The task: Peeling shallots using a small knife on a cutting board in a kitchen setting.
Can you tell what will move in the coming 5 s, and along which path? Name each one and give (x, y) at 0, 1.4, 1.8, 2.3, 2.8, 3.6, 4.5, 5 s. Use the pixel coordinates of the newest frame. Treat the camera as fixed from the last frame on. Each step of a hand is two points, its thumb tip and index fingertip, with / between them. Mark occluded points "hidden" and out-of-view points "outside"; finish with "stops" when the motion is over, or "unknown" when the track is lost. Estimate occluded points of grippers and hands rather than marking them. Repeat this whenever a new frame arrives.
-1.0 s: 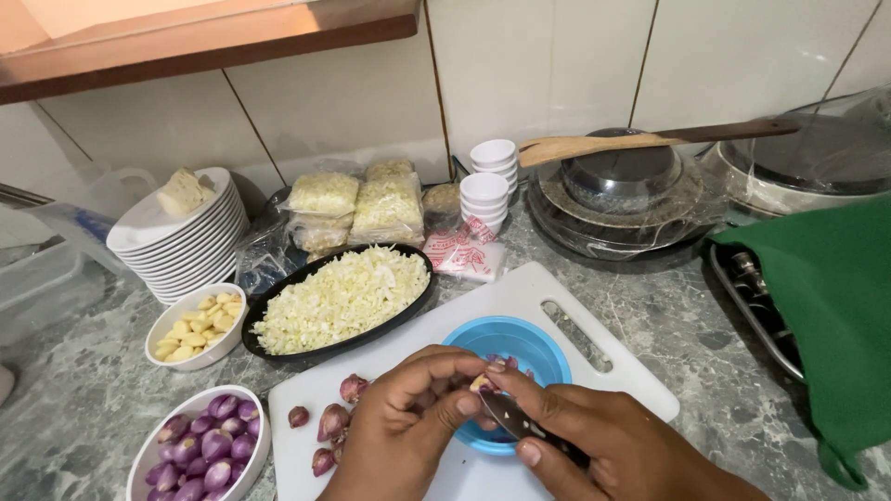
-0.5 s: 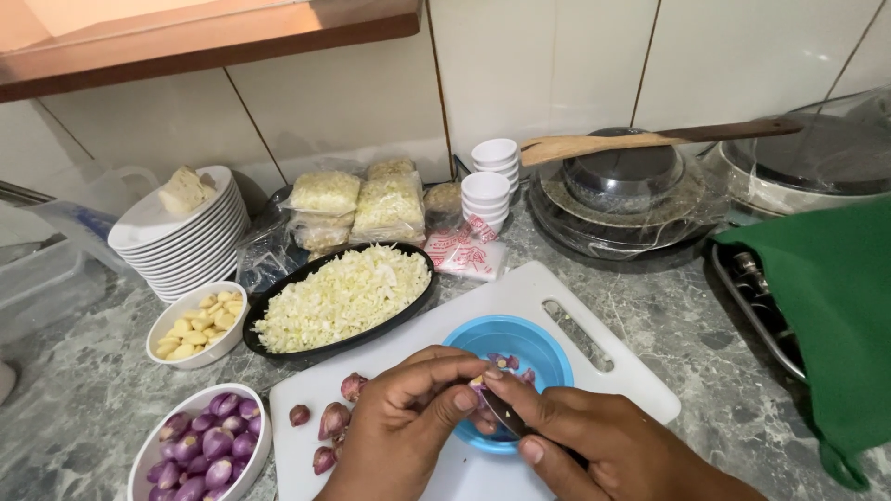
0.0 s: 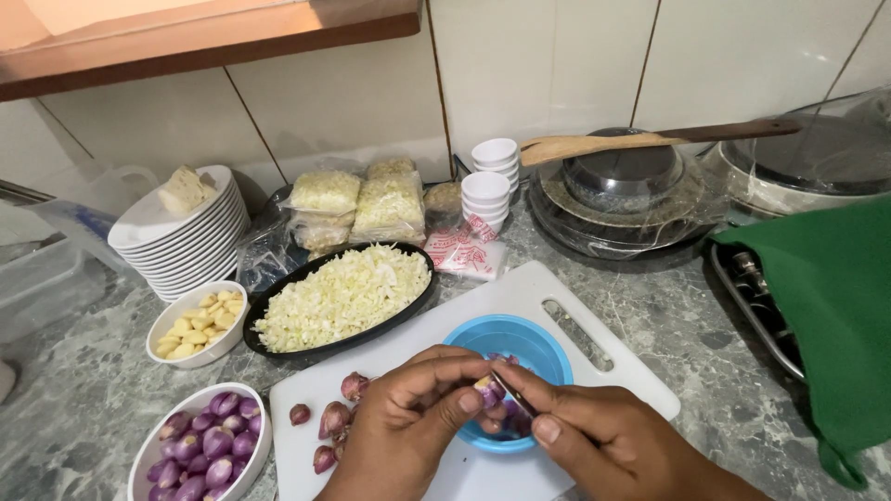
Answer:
small black-handled knife: (525, 406) (541, 400) (532, 417) (533, 405) (535, 416) (533, 404) (546, 383) (539, 413)
purple shallot: (487, 391) (480, 369) (487, 382) (488, 385) (488, 381) (488, 387) (478, 370) (485, 374)
left hand: (480, 397)/(492, 368) (477, 385)/(479, 350) (485, 398)/(492, 357) (484, 398)/(491, 357) (486, 401)/(485, 364) (483, 400)/(489, 365) (476, 382)/(480, 353) (485, 398)/(484, 361)
right hand: (541, 426)/(502, 365) (537, 416)/(523, 346) (529, 437)/(498, 360) (537, 420)/(501, 359) (532, 439)/(502, 358) (540, 419)/(505, 356) (550, 399)/(524, 334) (532, 435)/(505, 364)

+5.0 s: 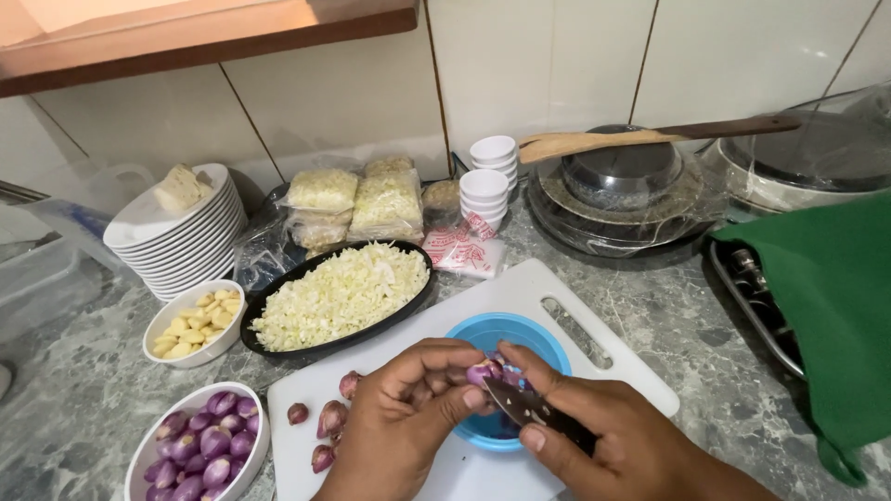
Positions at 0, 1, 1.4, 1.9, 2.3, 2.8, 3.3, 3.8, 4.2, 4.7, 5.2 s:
small black-handled knife: (537, 412) (539, 395) (532, 414) (527, 408) (535, 395) (544, 396) (533, 421) (529, 422) (528, 405) (533, 395) (556, 353)
purple shallot: (483, 373) (483, 376) (481, 379) (481, 383) (482, 376) (479, 371) (485, 380) (483, 378) (485, 379) (479, 375) (459, 358)
left hand: (483, 397)/(481, 360) (476, 391)/(482, 359) (480, 398)/(481, 365) (478, 400)/(484, 368) (475, 392)/(483, 359) (478, 390)/(476, 352) (484, 400)/(484, 370) (482, 397)/(489, 361) (479, 395)/(490, 350) (482, 395)/(475, 344) (446, 362)/(464, 338)
right hand: (531, 434)/(503, 363) (542, 412)/(517, 343) (530, 435)/(495, 362) (534, 425)/(501, 359) (542, 411)/(512, 348) (538, 413)/(521, 334) (530, 442)/(496, 363) (531, 438)/(494, 369) (536, 419)/(497, 369) (545, 411)/(505, 359) (561, 375)/(533, 324)

